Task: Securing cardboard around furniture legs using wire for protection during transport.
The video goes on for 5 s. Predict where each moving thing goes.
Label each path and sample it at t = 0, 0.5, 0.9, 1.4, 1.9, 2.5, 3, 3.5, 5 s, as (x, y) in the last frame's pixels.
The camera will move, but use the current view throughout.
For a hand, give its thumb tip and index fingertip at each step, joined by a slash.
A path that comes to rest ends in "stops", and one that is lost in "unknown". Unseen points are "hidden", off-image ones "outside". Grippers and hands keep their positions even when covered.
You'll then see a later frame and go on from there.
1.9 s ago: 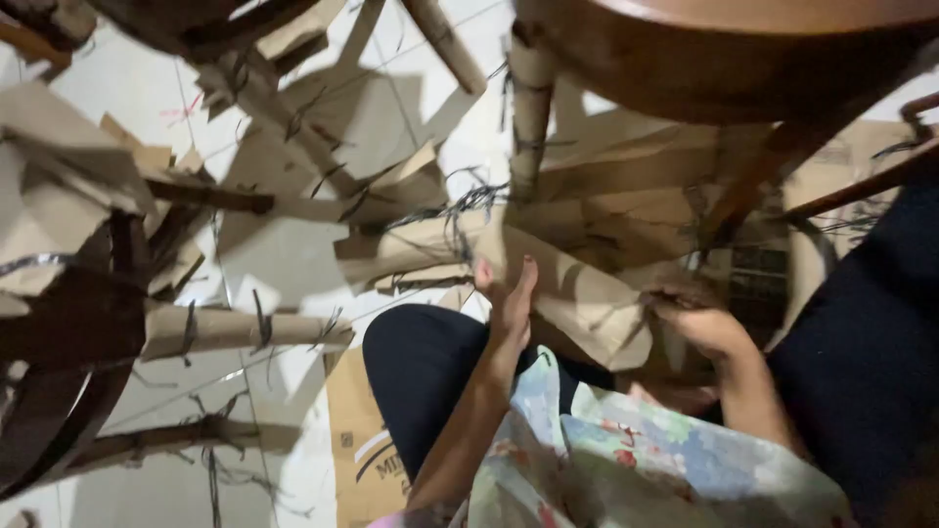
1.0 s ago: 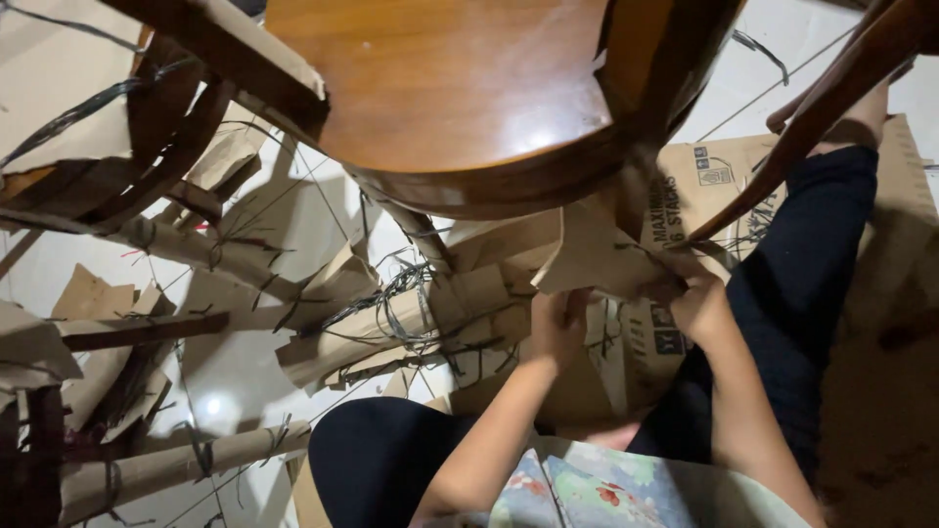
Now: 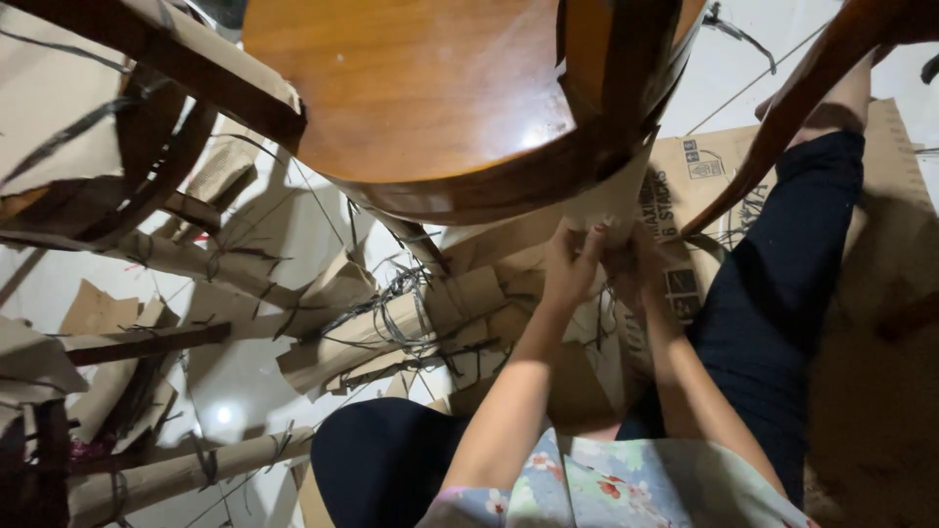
brown cardboard wrapping piece: (605, 217) (547, 245) (510, 259) (499, 301) (504, 321) (499, 345) (500, 340) (495, 349) (494, 341)
black plastic tie string: (634, 264) (581, 304) (562, 382) (570, 411) (540, 341) (561, 332) (600, 314) (612, 296) (517, 349)
left hand: (596, 220)/(593, 211) (538, 260)/(538, 243) (497, 280)/(507, 264) (482, 319)/(497, 300) (484, 334)/(465, 301) (473, 352)/(445, 352) (506, 349)/(466, 343) (513, 353)/(474, 334) (462, 326)/(457, 295)
right hand: (619, 195)/(602, 212) (550, 270)/(557, 262) (524, 300)/(538, 261) (500, 340)/(516, 312) (517, 326)/(519, 333) (597, 345)/(592, 322) (673, 313)/(670, 313) (658, 308)/(651, 305) (464, 355)/(487, 304)

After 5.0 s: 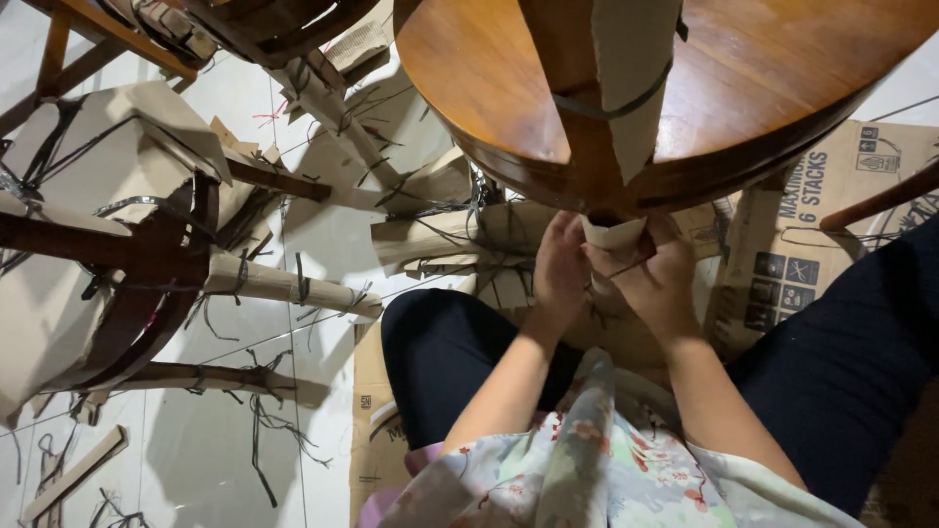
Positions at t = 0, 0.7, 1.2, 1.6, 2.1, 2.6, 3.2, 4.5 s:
black plastic tie string: (628, 267) (623, 264) (634, 271) (646, 265) (671, 254) (656, 256) (639, 261) (599, 248)
left hand: (576, 233)/(578, 204) (569, 217)/(566, 214) (588, 250)/(593, 255) (609, 254)/(626, 256) (627, 255)/(629, 253) (626, 251)/(623, 256) (628, 257)/(625, 248) (603, 245)/(611, 259)
right hand: (579, 253)/(622, 209) (578, 245)/(623, 200) (607, 247)/(632, 225) (658, 208)/(668, 243) (734, 252)/(708, 230) (726, 287)/(688, 258) (650, 273)/(651, 261) (648, 264)/(626, 268)

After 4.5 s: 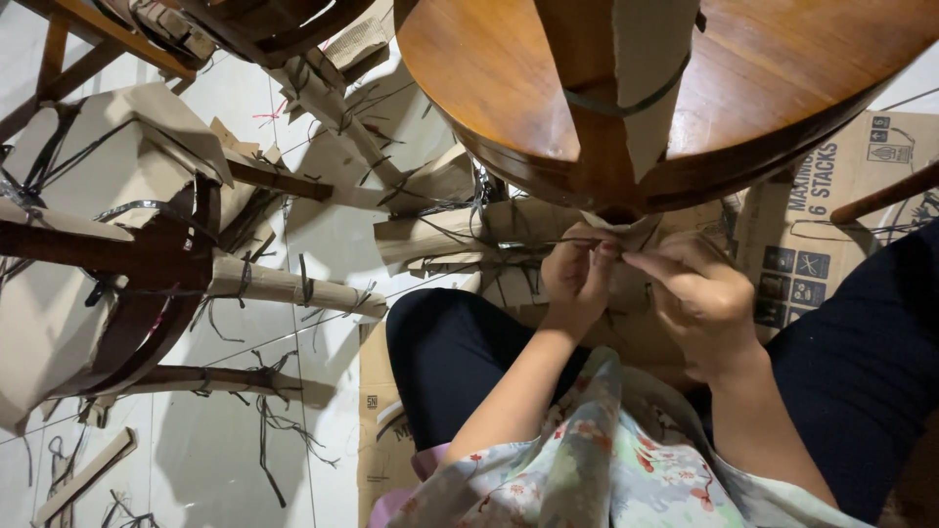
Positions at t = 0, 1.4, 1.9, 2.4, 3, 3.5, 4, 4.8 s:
black plastic tie string: (602, 242) (612, 257) (604, 266) (600, 268) (611, 245) stops
left hand: (606, 239)/(614, 253) (607, 260)/(611, 261) (567, 264)/(572, 278) (538, 239)/(546, 247) (496, 211)/(507, 221) (584, 252)/(579, 238) (581, 246)/(591, 238) (615, 242)/(602, 238)
right hand: (652, 257)/(629, 262) (627, 265)/(618, 264) (623, 268)/(628, 272) (617, 292)/(620, 307) (645, 245)/(650, 256) (633, 242)/(646, 254) (631, 244)/(647, 257) (639, 247)/(648, 257)

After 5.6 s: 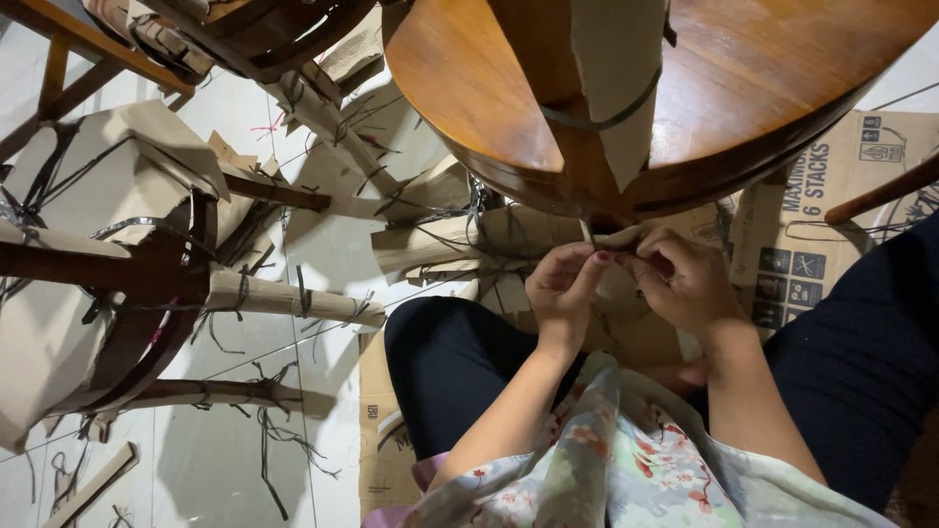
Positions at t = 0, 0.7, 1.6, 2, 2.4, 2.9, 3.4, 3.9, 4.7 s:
left hand: (606, 250)/(594, 247) (609, 247)/(603, 242) (607, 262)/(605, 263) (591, 250)/(593, 261) (591, 250)/(585, 242) (575, 257)/(575, 250) (592, 265)/(566, 227) (587, 255)/(557, 233) (560, 319)/(578, 305)
right hand: (628, 255)/(638, 256) (637, 278)/(637, 282) (609, 258)/(609, 260) (632, 257)/(616, 260) (616, 270)/(607, 275) (616, 254)/(606, 258) (609, 255)/(602, 260) (612, 251)/(604, 260) (661, 344)/(655, 335)

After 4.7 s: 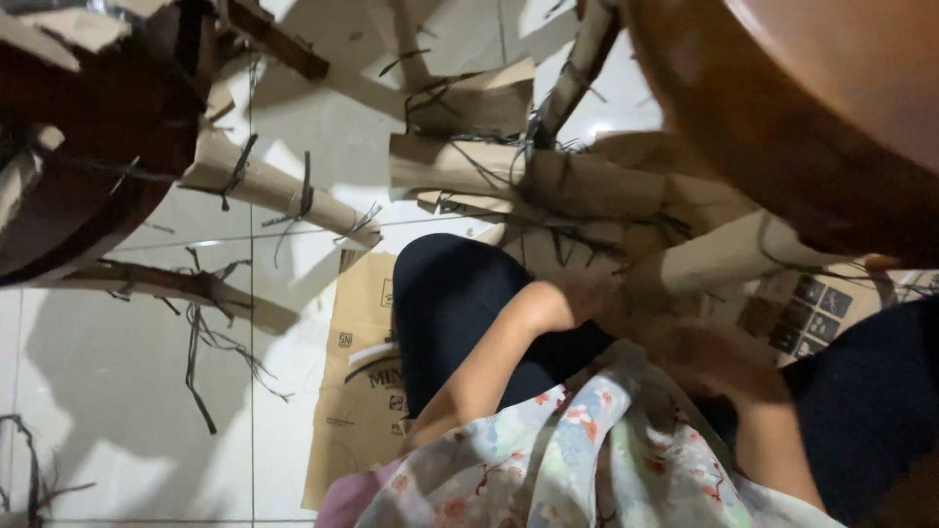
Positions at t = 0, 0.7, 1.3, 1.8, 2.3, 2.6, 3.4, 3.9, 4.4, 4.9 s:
black plastic tie string: hidden (533, 134) (563, 221) (647, 272) (752, 251) (667, 258) (687, 245) (704, 292) (718, 299) (693, 290)
bundle of black tie strings: (521, 161) (530, 159) (554, 186) (610, 242) stops
left hand: (602, 303)/(624, 293) (512, 196)/(515, 186) (532, 198)/(534, 194) (587, 286)/(597, 278) (646, 267)/(648, 249) (598, 234)/(608, 221) (601, 238)/(598, 242) (653, 314)/(649, 311) (715, 313)/(730, 292) (673, 292)/(685, 293)
right hand: (680, 347)/(675, 336) (518, 192)/(518, 168) (562, 249)/(569, 230) (694, 342)/(680, 289) (859, 302)/(868, 273) (762, 238)/(748, 224) (710, 260)/(701, 283) (750, 291)/(762, 326) (717, 313)/(712, 328) (721, 300)/(710, 288)

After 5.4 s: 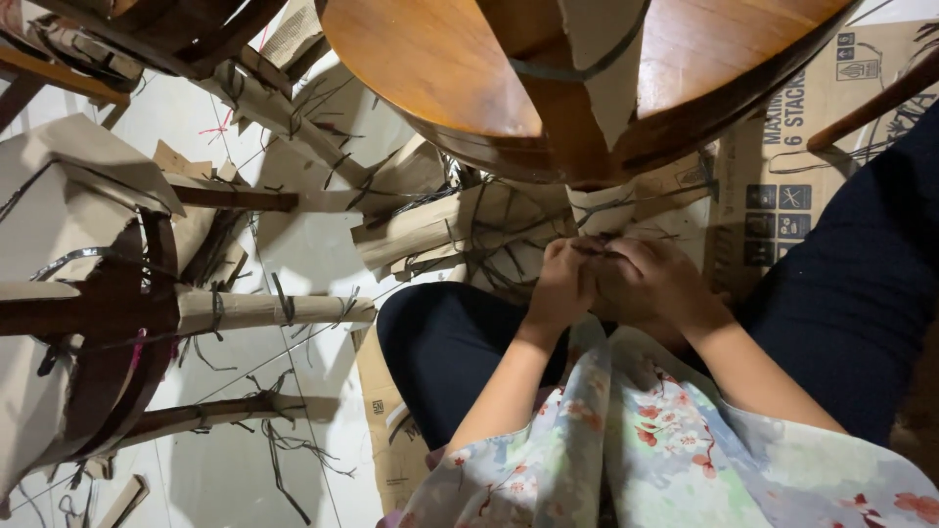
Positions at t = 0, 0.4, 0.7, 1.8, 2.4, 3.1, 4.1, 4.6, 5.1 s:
black plastic tie string: (594, 246) (589, 241) (589, 242) (588, 262) (579, 259) (596, 247) (617, 247) stops
left hand: (587, 256)/(594, 250) (577, 243)/(573, 235) (583, 240)/(572, 224) (577, 272)/(576, 276) (573, 257)/(570, 259) (566, 246)/(556, 253) (615, 246)/(613, 250) (612, 248)/(609, 247) (609, 255)/(603, 259)
right hand: (617, 259)/(610, 239) (614, 250)/(611, 248) (609, 255)/(615, 270) (598, 263)/(598, 254) (585, 284)/(585, 282) (619, 248)/(622, 243) (618, 249)/(630, 246) (603, 276)/(613, 281) (605, 275)/(610, 275)

